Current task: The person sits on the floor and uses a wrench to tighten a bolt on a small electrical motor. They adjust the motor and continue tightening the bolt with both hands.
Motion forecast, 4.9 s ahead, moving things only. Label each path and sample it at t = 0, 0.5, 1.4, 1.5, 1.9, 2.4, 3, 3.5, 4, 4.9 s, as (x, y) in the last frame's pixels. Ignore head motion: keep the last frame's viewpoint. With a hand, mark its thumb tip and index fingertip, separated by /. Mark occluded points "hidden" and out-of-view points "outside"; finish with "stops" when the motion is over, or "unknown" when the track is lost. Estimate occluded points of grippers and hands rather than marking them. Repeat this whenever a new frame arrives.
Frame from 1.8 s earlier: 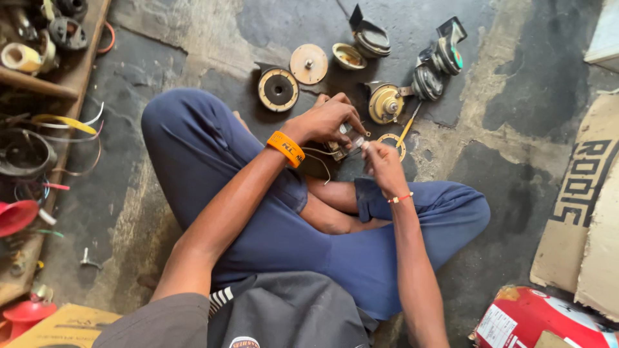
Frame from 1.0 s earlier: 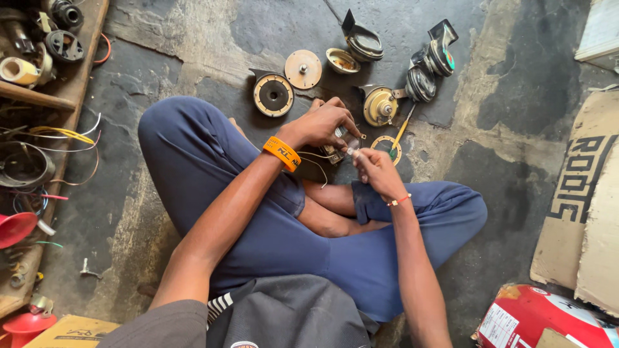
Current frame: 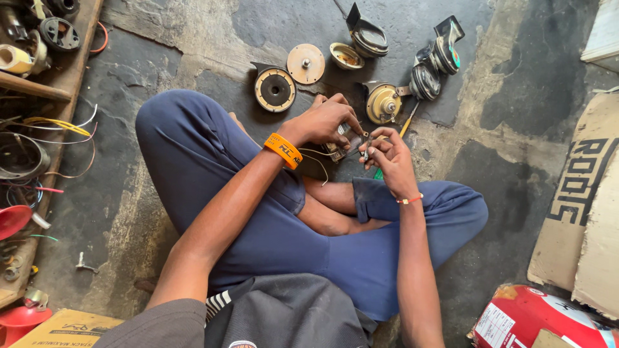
right hand: (372, 147)/(371, 135) (365, 145)/(363, 140) (360, 145)/(360, 153) (362, 144)/(363, 150) (369, 141)/(367, 140) (360, 145)/(364, 151) (361, 143)/(364, 148) (377, 142)/(374, 139) (368, 144)/(367, 147) (367, 146)/(370, 146)

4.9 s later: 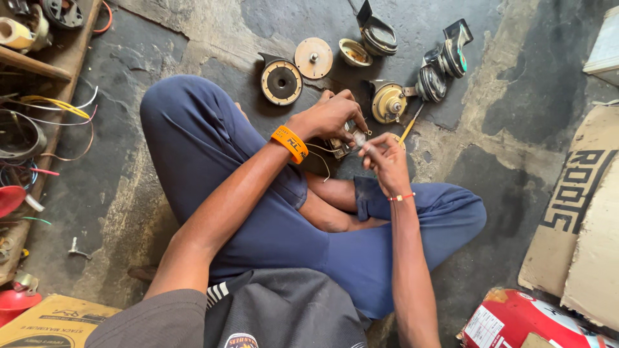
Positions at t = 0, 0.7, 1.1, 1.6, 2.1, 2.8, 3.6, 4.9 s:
right hand: (367, 145)/(370, 145) (367, 146)/(369, 146) (377, 140)/(376, 133) (366, 142)/(369, 144) (367, 145)/(370, 146) (373, 140)/(376, 142) (372, 147)/(374, 144) (370, 146)/(365, 155)

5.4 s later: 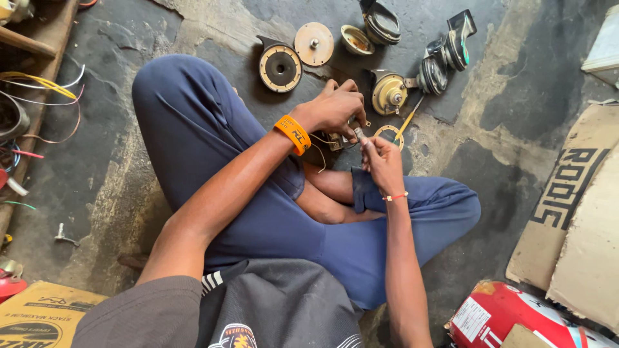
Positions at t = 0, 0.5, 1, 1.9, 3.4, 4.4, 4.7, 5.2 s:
small boxy electrical motor with wires: (338, 123) (336, 122) (336, 121) (336, 114) stops
left hand: (348, 146)/(360, 128) (348, 143)/(357, 125) (347, 140)/(354, 122) (347, 120)/(347, 102) (330, 126)/(341, 107) (286, 98)/(265, 73) (288, 55)/(288, 34) (281, 60)/(280, 45)
right hand: (363, 140)/(359, 150) (361, 139)/(357, 149) (361, 138)/(358, 152) (435, 163)/(444, 158) (368, 159)/(372, 145) (391, 149)/(403, 141) (395, 155)/(410, 138) (389, 131)/(402, 120)

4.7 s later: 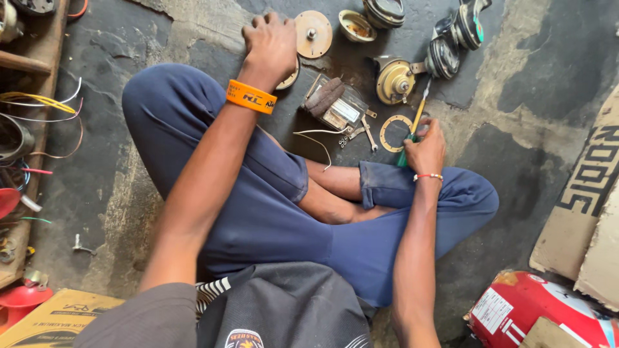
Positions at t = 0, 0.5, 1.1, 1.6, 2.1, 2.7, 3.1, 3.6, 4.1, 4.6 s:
gold and black horn: (395, 81) (395, 81) (395, 92) (405, 114) (398, 92) stops
round metal diaphragm disc: (311, 34) (311, 34) (311, 34) (311, 34) (311, 34) (311, 34) (314, 33) (324, 12) (361, 56) (369, 68)
left hand: (288, 45)/(286, 23) (281, 51)/(279, 35) (324, 39)/(308, 19) (382, 81)/(384, 83) (297, 81)/(281, 25) (282, 68)/(268, 27) (301, 21)/(299, 12) outside/(323, 10) (351, 46)/(355, 60) (363, 68)/(357, 84)
right hand: (407, 141)/(423, 123) (399, 118)/(412, 105) (419, 99)/(418, 98) (427, 138)/(420, 113) (407, 97)/(411, 99) (408, 99)/(409, 99) (406, 101)/(406, 101) (404, 103)/(405, 101) (397, 104)/(398, 103) (392, 105)/(393, 104)

